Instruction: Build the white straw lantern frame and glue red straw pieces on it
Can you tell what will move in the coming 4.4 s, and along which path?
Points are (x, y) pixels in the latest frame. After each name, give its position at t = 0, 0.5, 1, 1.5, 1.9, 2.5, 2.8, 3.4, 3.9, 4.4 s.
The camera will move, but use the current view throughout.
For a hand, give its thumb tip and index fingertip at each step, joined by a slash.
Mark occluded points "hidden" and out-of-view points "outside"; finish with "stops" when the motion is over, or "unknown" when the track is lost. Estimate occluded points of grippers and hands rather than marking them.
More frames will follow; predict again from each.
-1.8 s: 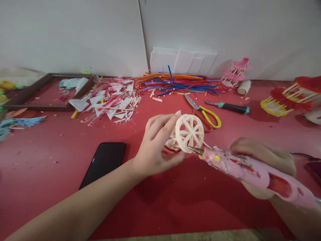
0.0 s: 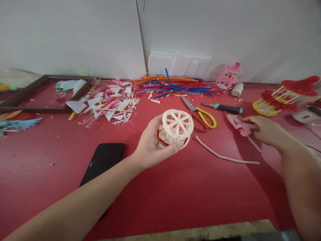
long white straw: (223, 157) (201, 151) hidden hidden hidden hidden hidden hidden hidden hidden
left hand: (183, 145)/(176, 116) (182, 146)/(176, 117) (180, 142)/(163, 123) (183, 143)/(172, 124) (186, 144)/(169, 125) (187, 147)/(170, 122) (178, 141)/(167, 118) (175, 132)/(165, 115) (160, 119)/(160, 126) (156, 115)/(152, 134)
right hand: (250, 124)/(244, 122) (205, 153)/(204, 152) (214, 138)/(209, 140) (199, 135)/(190, 136) (199, 138)/(189, 140) (199, 139)/(192, 146) (199, 139)/(189, 142) (197, 144)/(192, 147) (197, 144)/(196, 154) (200, 145)/(197, 155)

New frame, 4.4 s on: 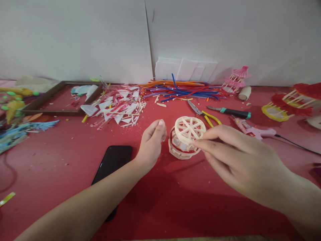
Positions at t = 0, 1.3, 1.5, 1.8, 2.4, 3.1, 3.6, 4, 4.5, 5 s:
long white straw: (192, 142) (193, 142) (193, 142) (196, 142) (202, 140) (201, 139) (201, 140) (201, 139) (197, 145) (197, 146)
left hand: (164, 119)/(159, 137) (182, 152)/(182, 160) (184, 156)/(183, 166) (186, 155)/(185, 163) (188, 158)/(186, 162) (163, 121)/(156, 121) (174, 133)/(174, 139) (190, 147)/(180, 138) (189, 149)/(181, 138) (190, 150)/(180, 134)
right hand: (209, 149)/(206, 160) (210, 151)/(195, 147) (211, 150)/(195, 148) (213, 150)/(199, 148) (228, 142)/(205, 145) (225, 137)/(204, 145) (226, 141)/(203, 147) (225, 143)/(202, 147) (217, 149)/(197, 150) (220, 149)/(198, 150)

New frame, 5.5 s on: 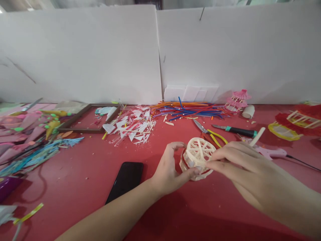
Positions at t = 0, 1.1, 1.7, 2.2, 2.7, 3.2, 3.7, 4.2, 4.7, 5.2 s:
white straw lantern frame: (198, 158) (199, 154) (200, 152) (200, 152) (198, 152) (195, 151) (197, 153) (202, 159) (200, 155) (198, 154)
long white straw: (205, 164) (206, 168) (207, 164) (209, 161) (207, 158) (203, 158) (206, 159) (203, 166) (200, 159) (202, 161)
left hand: (197, 172)/(184, 147) (193, 175)/(196, 173) (191, 163)/(194, 159) (191, 162)/(194, 158) (191, 162)/(198, 159) (185, 158)/(184, 142) (190, 160)/(186, 143) (191, 162)/(193, 141) (201, 174)/(198, 165) (196, 165)/(186, 141)
right hand: (227, 167)/(209, 170) (225, 176)/(214, 180) (231, 172)/(214, 177) (229, 163)/(214, 165) (223, 158)/(209, 160) (223, 166)/(204, 162) (223, 164)/(207, 162) (232, 178)/(204, 167) (225, 171)/(202, 161) (226, 168)/(203, 159)

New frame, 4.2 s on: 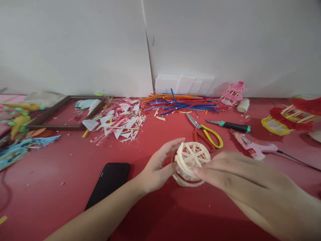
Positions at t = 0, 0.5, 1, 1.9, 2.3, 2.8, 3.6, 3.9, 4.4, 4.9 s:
white straw lantern frame: (192, 163) (190, 159) (188, 156) (193, 161) (192, 161) (191, 160) (186, 158) (186, 157) (190, 160) (190, 160)
long white straw: (192, 173) (190, 163) (191, 166) (191, 163) (204, 168) (203, 170) (198, 168) (196, 169) (192, 174) (193, 170)
left hand: (180, 164)/(183, 141) (190, 179)/(187, 171) (185, 167)/(176, 141) (184, 170)/(191, 170) (179, 165)/(188, 167) (180, 170)/(192, 173) (198, 176)/(175, 140) (189, 173)/(173, 141) (188, 174)/(182, 144) (189, 175)/(190, 171)
right hand: (224, 187)/(193, 176) (216, 177)/(192, 168) (217, 173)/(192, 165) unknown

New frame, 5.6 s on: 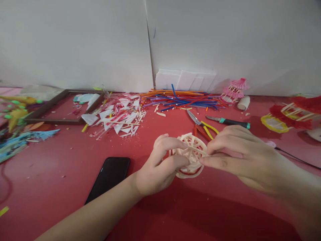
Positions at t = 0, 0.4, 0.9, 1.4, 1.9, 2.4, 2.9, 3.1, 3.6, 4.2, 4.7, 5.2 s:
pink hot glue gun: (270, 144) (270, 144) (270, 144) (270, 144) (270, 144) (270, 144) (270, 144) (270, 144) (270, 144) (270, 144) (253, 145) hidden
long white straw: (198, 163) (194, 164) (194, 164) (194, 161) (192, 163) (191, 162) (191, 161) (191, 160) (198, 162) (202, 164) (202, 166) (202, 172)
left hand: (180, 161)/(186, 166) (194, 176)/(190, 165) (183, 167)/(187, 163) (188, 165)/(183, 147) (184, 164)/(182, 151) (187, 164)/(181, 158) (182, 161)/(179, 162) (183, 162)/(184, 162) (183, 160)/(186, 163) (183, 160)/(187, 163) (183, 162)/(186, 164) (184, 164)/(189, 167)
right hand: (215, 162)/(204, 166) (211, 165)/(198, 169) (218, 164)/(197, 166) (210, 164)/(200, 166) (207, 163)/(202, 167) (206, 163)/(199, 164) (207, 164)/(197, 164) (208, 161)/(198, 164) (226, 168)/(207, 160) (239, 158)/(224, 153) (265, 144)/(250, 139) unknown

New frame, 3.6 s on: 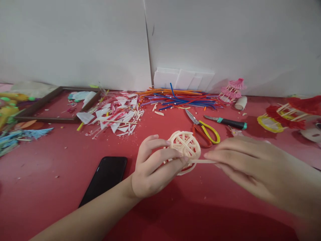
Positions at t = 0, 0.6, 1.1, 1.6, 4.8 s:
pink hot glue gun: (237, 133) (237, 133) (249, 144) hidden (241, 143)
long white straw: (196, 161) (199, 163) (200, 165) (199, 171) (199, 170)
right hand: (223, 167)/(204, 160) (236, 157)/(221, 152) (261, 144)/(246, 139) unknown

